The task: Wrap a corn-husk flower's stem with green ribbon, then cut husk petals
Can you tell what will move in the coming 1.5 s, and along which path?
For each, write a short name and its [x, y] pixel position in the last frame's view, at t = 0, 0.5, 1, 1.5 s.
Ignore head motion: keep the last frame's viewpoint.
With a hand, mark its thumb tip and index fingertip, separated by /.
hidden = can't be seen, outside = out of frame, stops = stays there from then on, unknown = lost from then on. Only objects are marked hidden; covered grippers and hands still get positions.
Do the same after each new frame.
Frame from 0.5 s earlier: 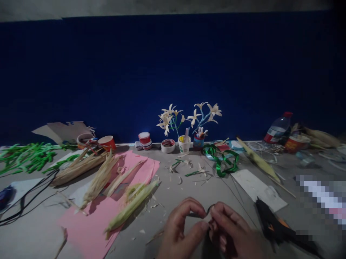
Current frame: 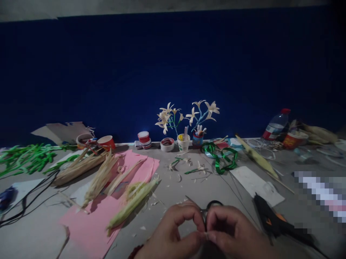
small pale corn-husk petal: [206, 235] [208, 236] [199, 207] hidden
left hand: [208, 236]/[201, 239] [207, 241]/[197, 243] [196, 213]/[192, 219] [191, 198]/[189, 206]
right hand: [207, 236]/[211, 237] [213, 235]/[212, 234] [209, 204]/[211, 219] [204, 188]/[209, 197]

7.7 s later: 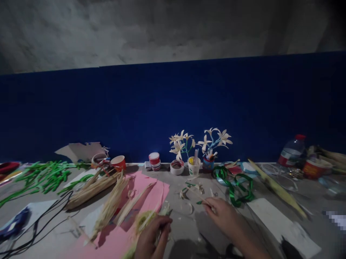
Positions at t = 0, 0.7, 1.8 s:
long thin wooden skewer: [210, 206] [251, 243] [257, 252]
right hand: [204, 207]/[202, 211] [261, 254]/[248, 241] [222, 253]/outside

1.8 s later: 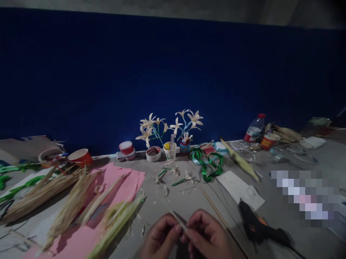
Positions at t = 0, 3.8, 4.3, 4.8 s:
small pale corn-husk petal: [181, 222] [165, 215] [169, 219] [183, 225]

